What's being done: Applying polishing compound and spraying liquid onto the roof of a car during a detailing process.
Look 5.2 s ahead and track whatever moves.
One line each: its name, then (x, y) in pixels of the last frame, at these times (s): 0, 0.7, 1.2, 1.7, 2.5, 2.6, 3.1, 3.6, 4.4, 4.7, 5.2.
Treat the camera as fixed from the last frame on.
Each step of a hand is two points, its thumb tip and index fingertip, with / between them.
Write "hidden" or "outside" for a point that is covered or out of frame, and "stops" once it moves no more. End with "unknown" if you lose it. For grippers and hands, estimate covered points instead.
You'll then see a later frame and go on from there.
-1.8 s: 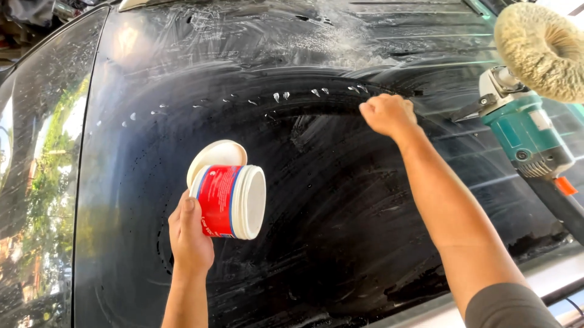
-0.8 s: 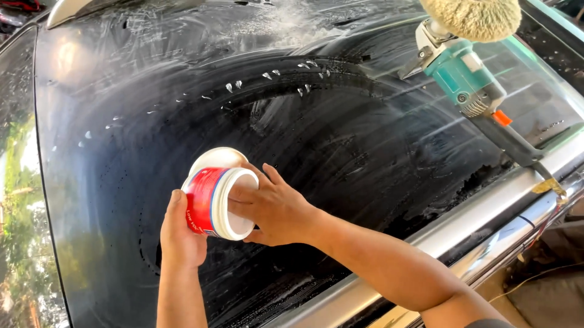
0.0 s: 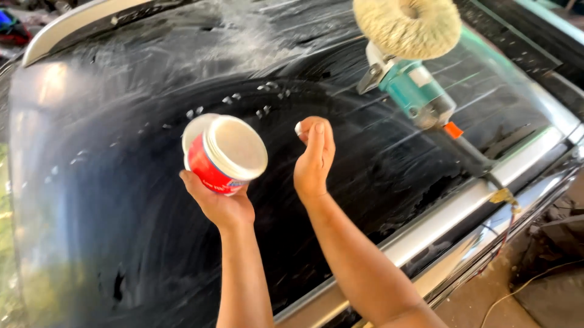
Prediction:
red and white polishing compound tub with lid: (225, 155) (251, 162) (253, 165) (254, 164) (247, 165) (249, 164) (261, 168) (247, 162) (251, 159) (255, 159) (258, 157)
left hand: (180, 177)/(202, 144) (209, 180)/(229, 153) (213, 182)/(233, 162) (216, 182)/(234, 161) (209, 184)/(228, 161) (209, 181)/(228, 159) (219, 167)/(238, 157) (206, 166)/(221, 153) (210, 165)/(232, 150) (216, 163)/(235, 150) (218, 160)/(239, 147)
right hand: (316, 126)/(299, 128) (310, 95)/(306, 84) (300, 74)/(300, 72) (327, 118)/(330, 110) (291, 171)/(292, 143) (299, 162)/(304, 147) (285, 206)/(265, 168) (286, 195)/(270, 161) (319, 181)/(324, 168) (350, 165)/(361, 160) (363, 165)/(370, 160)

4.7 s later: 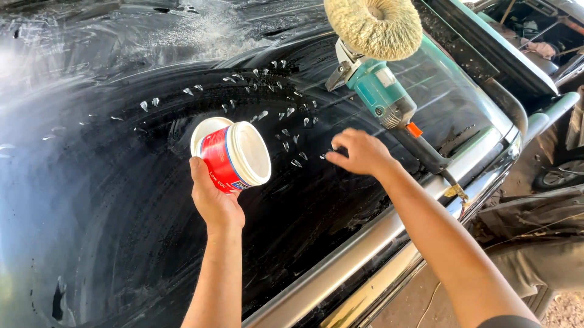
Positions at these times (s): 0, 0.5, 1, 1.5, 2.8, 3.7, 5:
red and white polishing compound tub with lid: (233, 156) (236, 154) (235, 151) (228, 148) (212, 212) (145, 218) (54, 223)
left hand: (190, 161)/(210, 147) (192, 157)/(214, 143) (191, 156)/(212, 140) (184, 157)/(206, 138) (153, 203)/(169, 196) (89, 224)/(118, 202) (4, 257)/(32, 222)
right hand: (328, 161)/(339, 156) (341, 161)/(347, 156) (341, 199)/(347, 186) (279, 226)/(286, 190) (286, 272)/(284, 238) (197, 249)/(188, 209) (105, 150)/(126, 144)

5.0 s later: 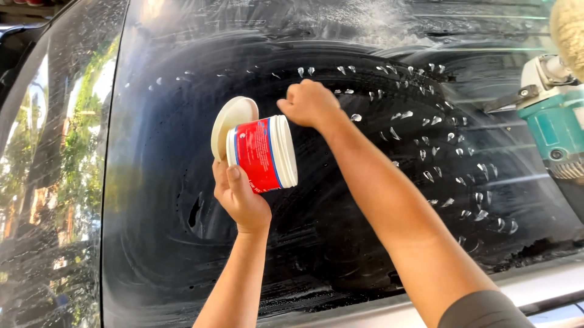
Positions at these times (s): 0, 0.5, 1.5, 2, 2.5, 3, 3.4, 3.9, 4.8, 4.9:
red and white polishing compound tub with lid: (260, 153) (262, 156) (274, 164) (292, 171) (320, 186) (319, 177) (284, 165) outside (158, 308) (158, 306)
left hand: (229, 167)/(240, 146) (236, 169)/(243, 143) (244, 175)/(259, 156) (242, 164)/(271, 151) (286, 171)/(303, 171) (281, 163)/(304, 165) (252, 161)/(266, 154) outside outside/(119, 303) outside/(122, 300)
right hand: (281, 103)/(293, 104) (312, 208)/(317, 177) (371, 248)/(399, 218) (326, 244)/(315, 201) (320, 238)/(315, 199) (321, 249)/(311, 205) (363, 193)/(374, 172) (297, 239)/(290, 226) (236, 122)/(247, 98) (227, 117)/(238, 106)

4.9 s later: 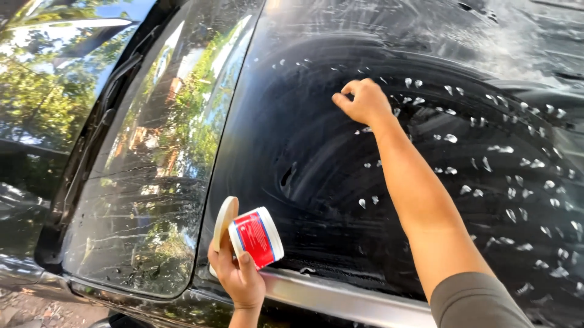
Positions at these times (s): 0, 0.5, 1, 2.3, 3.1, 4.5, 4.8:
red and white polishing compound tub with lid: (253, 238) (262, 237) (275, 236) (257, 247) (246, 234) (233, 258) (232, 249)
left hand: (242, 256)/(225, 224) (254, 253)/(235, 226) (264, 255)/(246, 228) (241, 269)/(230, 231) (203, 246)/(226, 216) (218, 282)/(204, 229) (215, 276)/(207, 223)
right hand: (334, 103)/(344, 95) (288, 88)/(302, 71) (255, 94)/(267, 79) (306, 141)/(318, 134) (285, 278)/(256, 246) (300, 175)/(305, 159) (268, 161)/(272, 137)

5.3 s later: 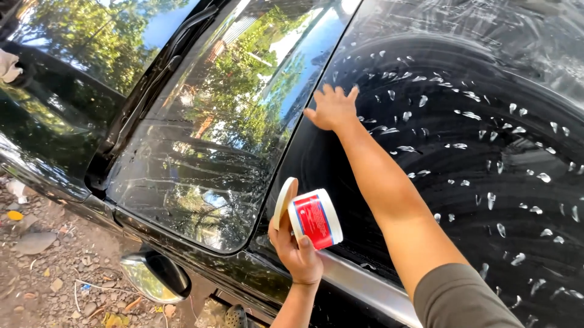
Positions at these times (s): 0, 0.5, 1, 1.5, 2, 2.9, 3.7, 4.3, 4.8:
red and white polishing compound tub with lid: (313, 220) (317, 229) (312, 229) (308, 219) (320, 225) (271, 213) (264, 209) stops
left hand: (302, 237)/(288, 189) (307, 247)/(295, 194) (303, 252)/(290, 206) (297, 244)/(288, 204) (296, 236)/(301, 202) (250, 233)/(247, 197) (253, 237)/(243, 199) (256, 232)/(243, 199) (253, 237)/(245, 198)
right hand: (306, 112)/(317, 96) (326, 168)/(339, 162) (420, 123)/(435, 107) (385, 212)/(379, 193) (333, 275)/(318, 233) (379, 210)/(386, 193) (310, 159)/(313, 150) (317, 205)/(303, 195) (329, 192)/(333, 175)

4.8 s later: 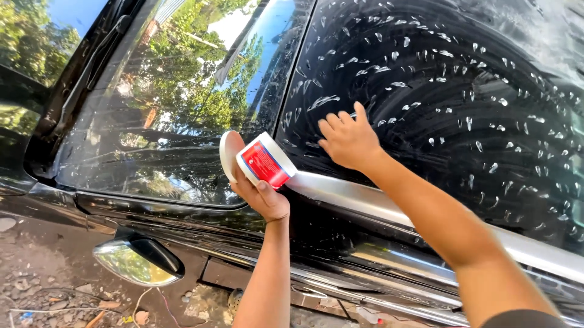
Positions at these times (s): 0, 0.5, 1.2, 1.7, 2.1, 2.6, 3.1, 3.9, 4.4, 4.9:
red and white polishing compound tub with lid: (263, 162) (269, 162) (354, 166) (291, 142) (227, 214) (218, 275) (201, 302) (239, 264) (317, 164) (343, 148)
left hand: (261, 187)/(240, 153) (263, 185)/(242, 156) (334, 172)/(330, 139) (272, 165)/(261, 132) (196, 248)/(203, 217) (189, 312)/(197, 269) outside/(181, 297) (205, 293)/(216, 260) (290, 179)/(297, 153) (343, 162)/(313, 139)
right hand: (321, 145)/(324, 129) (380, 145)/(378, 131) (356, 212)/(347, 179) (386, 170)/(376, 146) (380, 163)/(366, 156) (299, 146)/(283, 148) (355, 163)/(346, 154) (389, 162)/(364, 163) (454, 191)/(423, 182) (391, 159)/(391, 152)

